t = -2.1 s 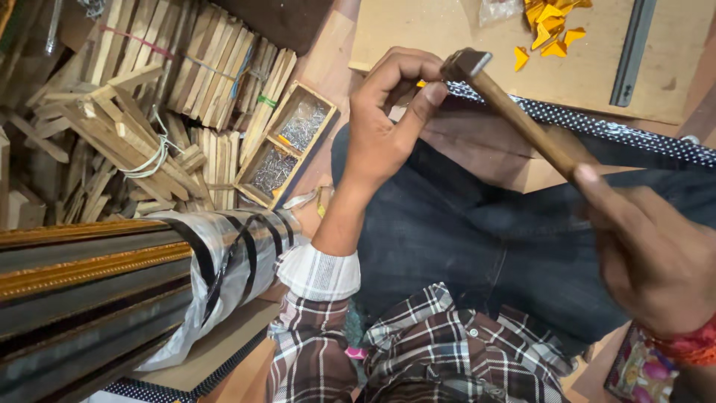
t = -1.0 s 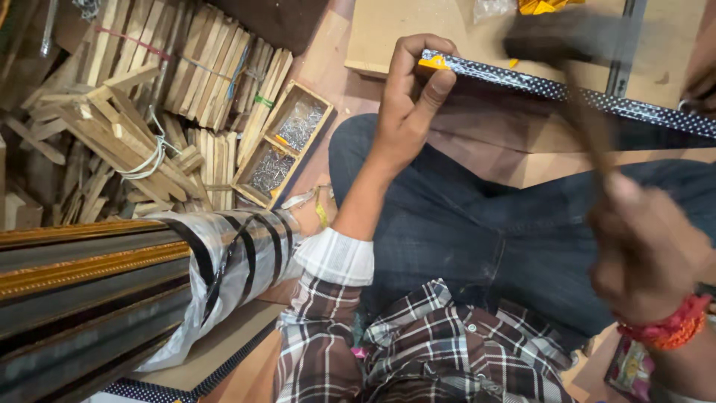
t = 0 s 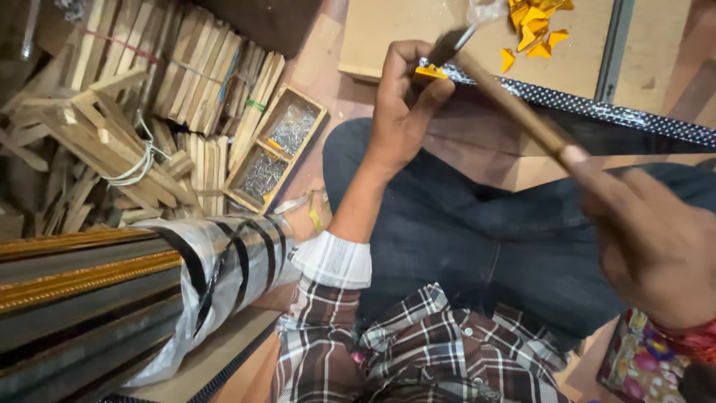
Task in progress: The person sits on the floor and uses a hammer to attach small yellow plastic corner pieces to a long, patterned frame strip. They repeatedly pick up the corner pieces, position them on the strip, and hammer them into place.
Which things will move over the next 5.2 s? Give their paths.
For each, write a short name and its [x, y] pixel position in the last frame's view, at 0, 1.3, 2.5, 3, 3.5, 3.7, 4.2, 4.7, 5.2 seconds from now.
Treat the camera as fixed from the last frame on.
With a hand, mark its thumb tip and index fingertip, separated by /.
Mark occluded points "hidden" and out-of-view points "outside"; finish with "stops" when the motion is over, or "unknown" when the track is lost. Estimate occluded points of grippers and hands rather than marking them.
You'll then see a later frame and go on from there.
wooden-handled hammer: [526, 119] [485, 284] stops
picture frame with polka-dot border: [576, 123] [416, 80] [410, 85] [410, 88] [406, 81] [409, 83] [426, 79] [419, 74] [416, 78]
yellow plastic corner piece: [431, 73] hidden [285, 25] [285, 32] [288, 23] [288, 25] [291, 13] outside [291, 0]
yellow plastic corner piece: hidden hidden [579, 70] [565, 70] [559, 81] [556, 83] [554, 95] [559, 75] [551, 81]
left hand: [452, 84]/[434, 54] [291, 15]/[290, 1] [553, 84]/[589, 41] [533, 83]/[574, 48] [524, 97]/[567, 57] [523, 102]/[561, 66] [455, 70]/[487, 39] [295, 146]/[298, 138] [296, 137]/[298, 129]
right hand: [609, 209]/[577, 152] [567, 105]/[565, 84] [599, 66]/[607, 64] [569, 71]/[588, 66] [562, 83]/[585, 79] [567, 89]/[585, 93] [570, 110]/[584, 103] [572, 84]/[584, 88] [562, 90]/[576, 97]

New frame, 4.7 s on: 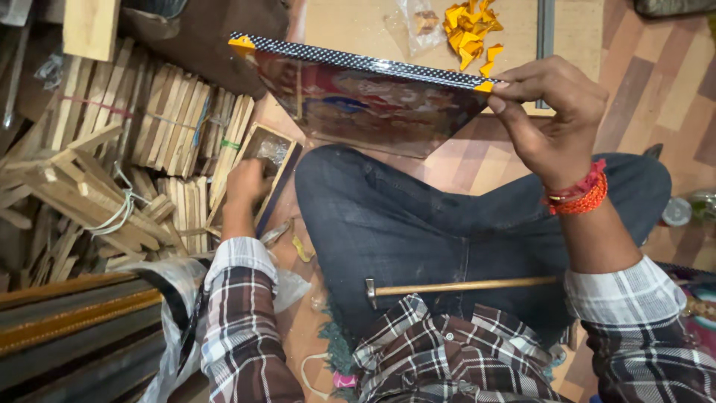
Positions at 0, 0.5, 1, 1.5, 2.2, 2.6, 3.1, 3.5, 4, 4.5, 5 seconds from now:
wooden-handled hammer: [461, 287] [461, 287] [461, 287] [461, 287] [572, 155] [549, 168] [609, 168] [541, 164] [546, 163] [532, 187] [599, 128]
picture frame with polka-dot border: [364, 98] [363, 102] [365, 108] [362, 107] [359, 107] [353, 109] [352, 109] [351, 108] [352, 107] [348, 110] [451, 122]
yellow plastic corner piece: [242, 43] [239, 47] [235, 57] [239, 69] [245, 67] [239, 72] [241, 72] [238, 70] [238, 69] [234, 71] hidden
yellow plastic corner piece: [483, 86] [480, 92] [474, 99] [480, 115] [479, 114] [478, 117] [467, 114] [465, 112] [467, 113] [463, 114] [344, 60]
left hand: [271, 177]/[273, 169] [270, 168]/[271, 161] [353, 133]/[350, 120] [460, 117]/[469, 104] [470, 114]/[469, 102] [461, 115]/[464, 100] [465, 125]/[462, 87] [458, 122]/[455, 68] [464, 119]/[455, 63] [466, 131]/[461, 100] [370, 86]/[350, 70]
right hand: [496, 93]/[506, 95] [492, 99]/[504, 104] [486, 107]/[498, 109] [474, 175]/[486, 139] [612, 235]/[619, 192] [605, 240]/[605, 199] [621, 238]/[627, 195] [599, 238]/[583, 197] [608, 232]/[591, 182] [560, 253]/[565, 219] [544, 214]/[552, 183]

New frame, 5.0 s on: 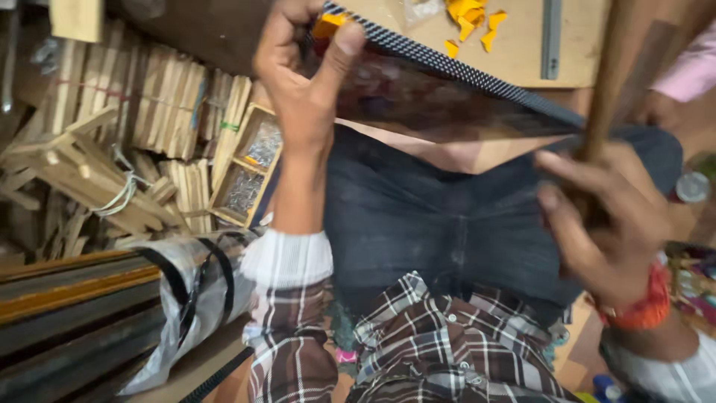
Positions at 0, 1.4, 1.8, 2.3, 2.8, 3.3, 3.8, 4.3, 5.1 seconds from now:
wooden-handled hammer: [606, 90] [343, 47] [341, 46] [338, 52] [391, 113] [392, 127] [418, 112] [416, 112] [404, 118]
picture frame with polka-dot border: [447, 90] [477, 131] [480, 130] [480, 135] [475, 128] stops
yellow plastic corner piece: [331, 22] [337, 90] [336, 90] [332, 93] [327, 95] [330, 93] [336, 91] stops
left hand: [360, 51]/[338, 34] [271, 139]/[267, 133] [261, 129]/[258, 122] [330, 99]/[330, 93] [338, 95]/[336, 90] [340, 91]/[338, 85] [352, 96]/[346, 83] [351, 102]/[341, 84] [354, 100]/[340, 82]
right hand: [544, 187]/[554, 153] [359, 101]/[379, 90] [361, 101]/[377, 88] [344, 103]/[368, 93] [452, 159]/[438, 128] [467, 178]/[433, 148] [470, 168]/[445, 139] [475, 169]/[456, 145] [467, 175]/[431, 142]

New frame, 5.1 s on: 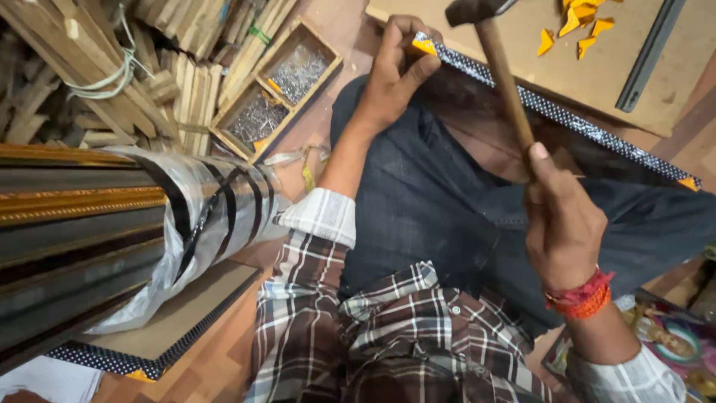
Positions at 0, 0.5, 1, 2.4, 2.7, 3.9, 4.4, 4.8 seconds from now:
wooden-handled hammer: [515, 106] [512, 163] [519, 260] stops
picture frame with polka-dot border: [548, 134] [545, 127] [424, 69] [231, 295] [289, 299] [81, 289] hidden hidden
left hand: [436, 62]/[424, 35] [427, 45]/[420, 29] outside outside/[335, 388] outside/[29, 398] outside [452, 156]/[429, 124] [542, 147]/[547, 139]
right hand: [538, 186]/[527, 142] [538, 218]/[532, 188] [589, 124]/[597, 118] [463, 274]/[460, 223] [418, 338]/[395, 309] [418, 255]/[414, 244] outside outside

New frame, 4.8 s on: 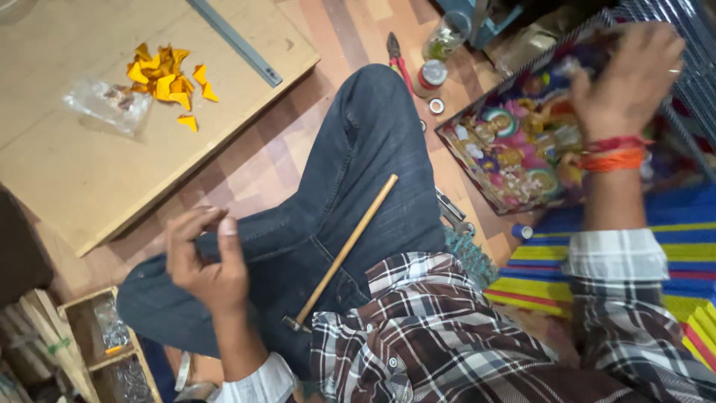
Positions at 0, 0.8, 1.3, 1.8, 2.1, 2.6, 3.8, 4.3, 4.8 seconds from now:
picture frame with polka-dot border: [548, 140] [221, 160] [109, 250] [121, 235] [79, 245] [73, 247] [86, 243] [109, 220] [111, 227]
yellow plastic corner piece: [209, 93] [209, 93] [202, 82] [188, 83] [163, 154] [166, 148] [177, 145] [198, 136] [201, 136]
left hand: [225, 217]/[216, 215] [144, 194]/outside [71, 264]/[10, 271] [101, 243]/[47, 245] [160, 170]/[136, 143] [171, 156]/[146, 123] [174, 165]/[170, 131] [88, 239]/[61, 228] [124, 328]/[105, 319]
right hand: [578, 86]/[614, 50] [358, 192]/[316, 157] [206, 87]/[204, 71] [192, 87]/[192, 83] [178, 141]/[167, 135] [175, 144]/[164, 130] [186, 143]/[180, 134] [214, 136]/[206, 127] [218, 136]/[214, 128]

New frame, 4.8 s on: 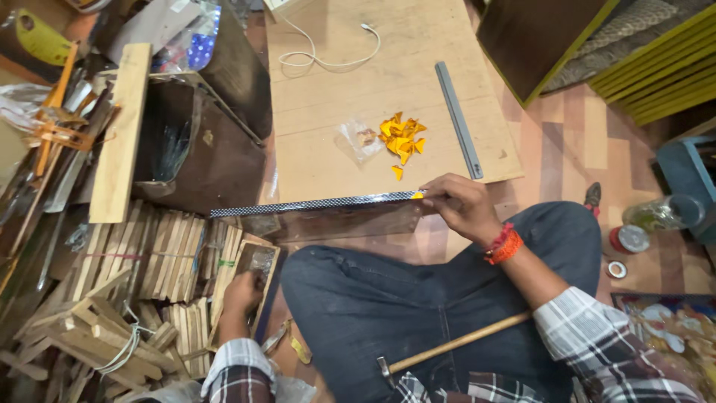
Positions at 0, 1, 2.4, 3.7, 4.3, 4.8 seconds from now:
wooden-handled hammer: [459, 341] [459, 341] [474, 230] [485, 232] [473, 241] [406, 180]
picture frame with polka-dot border: [324, 218] [324, 216] [325, 213] [320, 218] [319, 215] [401, 208]
yellow plastic corner piece: [417, 196] [417, 199] [423, 199] [417, 202] [417, 202] [293, 200]
left hand: [265, 284]/[259, 270] [391, 209]/[390, 202] [416, 202]/[412, 196] [418, 206]/[405, 181] [426, 209]/[416, 196] [312, 198]/[306, 192]
right hand: [428, 201]/[430, 195] [429, 204]/[429, 199] [511, 273]/[494, 241] [510, 270]/[491, 241] [500, 287]/[492, 255] [427, 254]/[416, 233]

